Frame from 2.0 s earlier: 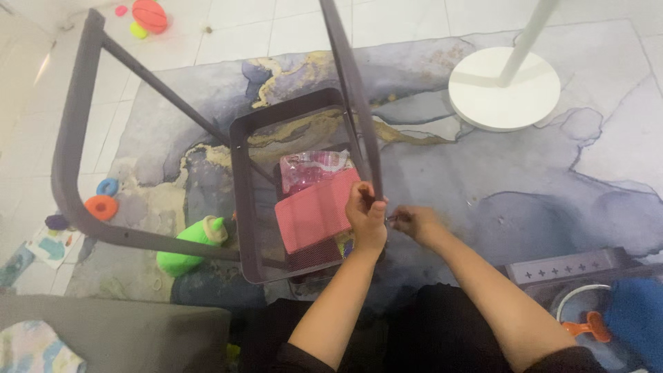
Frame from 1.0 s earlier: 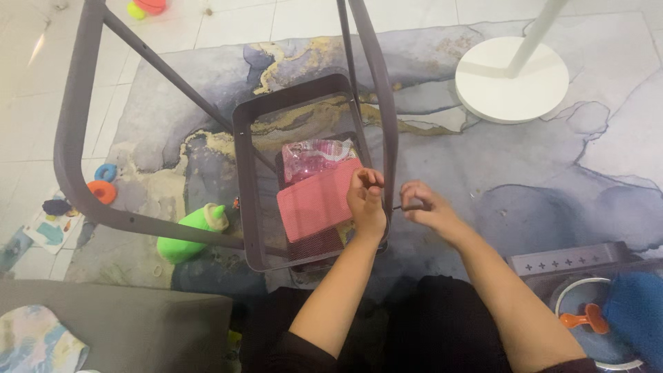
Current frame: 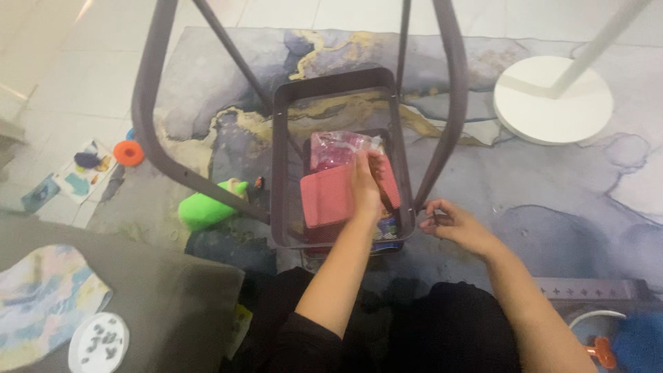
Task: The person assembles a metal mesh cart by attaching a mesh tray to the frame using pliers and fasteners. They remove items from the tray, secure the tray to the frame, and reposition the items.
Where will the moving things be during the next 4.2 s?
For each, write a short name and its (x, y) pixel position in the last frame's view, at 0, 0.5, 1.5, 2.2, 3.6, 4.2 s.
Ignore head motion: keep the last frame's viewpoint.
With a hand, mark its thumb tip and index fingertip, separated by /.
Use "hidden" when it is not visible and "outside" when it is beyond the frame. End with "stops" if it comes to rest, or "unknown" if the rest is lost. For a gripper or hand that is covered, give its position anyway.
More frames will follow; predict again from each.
orange-handled pliers: (381, 191) (346, 196) (344, 188) stops
black hex key: (432, 216) (439, 215) (432, 213) (431, 190) (432, 190) (431, 207)
left hand: (360, 150)/(379, 156) (340, 159)/(328, 144) (407, 209)/(409, 206) stops
right hand: (433, 230)/(429, 215) (438, 226)/(432, 207) (433, 225)/(436, 223) (434, 198)/(431, 180) (442, 186)/(429, 180) (430, 220)/(436, 217)

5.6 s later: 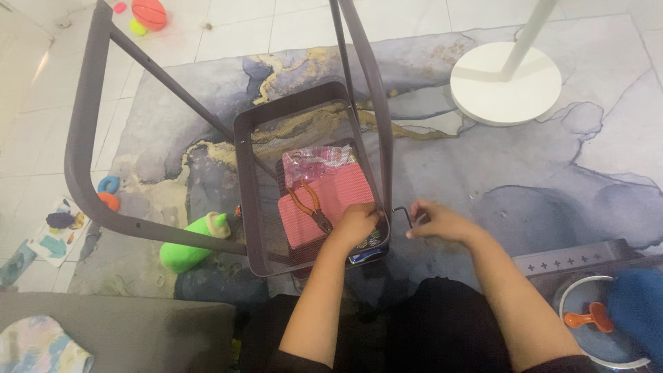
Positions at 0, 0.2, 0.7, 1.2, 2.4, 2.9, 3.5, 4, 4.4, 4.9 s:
black hex key: (407, 213) (402, 211) (402, 202) (400, 197) (403, 208) (401, 201) (405, 210) (404, 211) (401, 200) (406, 208)
right hand: (408, 235)/(413, 221) (402, 222)/(406, 219) (404, 199)/(397, 182) (401, 200)/(394, 180) (402, 218)/(404, 213) (399, 193)/(394, 187) (413, 212)/(415, 214) (403, 222)/(407, 218) (402, 193)/(394, 181) (413, 207)/(412, 208)

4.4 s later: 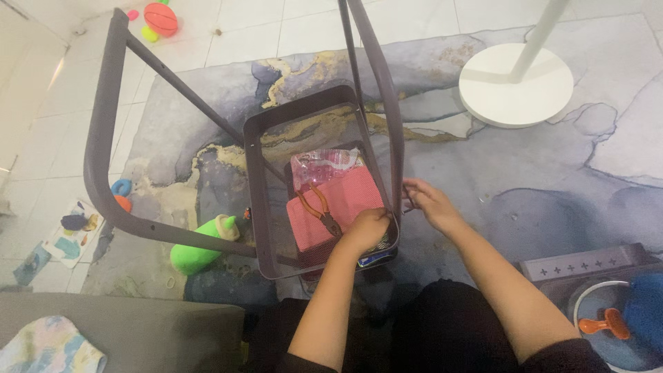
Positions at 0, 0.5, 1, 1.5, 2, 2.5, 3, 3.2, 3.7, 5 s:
black hex key: (409, 202) (414, 210) (414, 215) (410, 204) (406, 192) (408, 189) (425, 183) (433, 195) hidden hidden
small silver bolt: hidden hidden hidden hidden (401, 216) (403, 213) (410, 208) (413, 219) (360, 273) hidden
left hand: (389, 216)/(389, 217) (388, 218)/(390, 216) (387, 216)/(389, 215) (389, 218)/(388, 218) (386, 219)/(388, 218) (386, 214)/(387, 216) (380, 214)/(379, 219) (372, 220)/(368, 225) (351, 255)/(362, 262) outside
right hand: (410, 195)/(401, 183) (421, 210)/(420, 211) (408, 229)/(406, 228) (405, 202)/(400, 194) (405, 218)/(399, 201) (407, 218)/(405, 206) (416, 214)/(420, 198) (423, 224)/(428, 207) (375, 276)/(373, 256) (342, 243)/(336, 228)

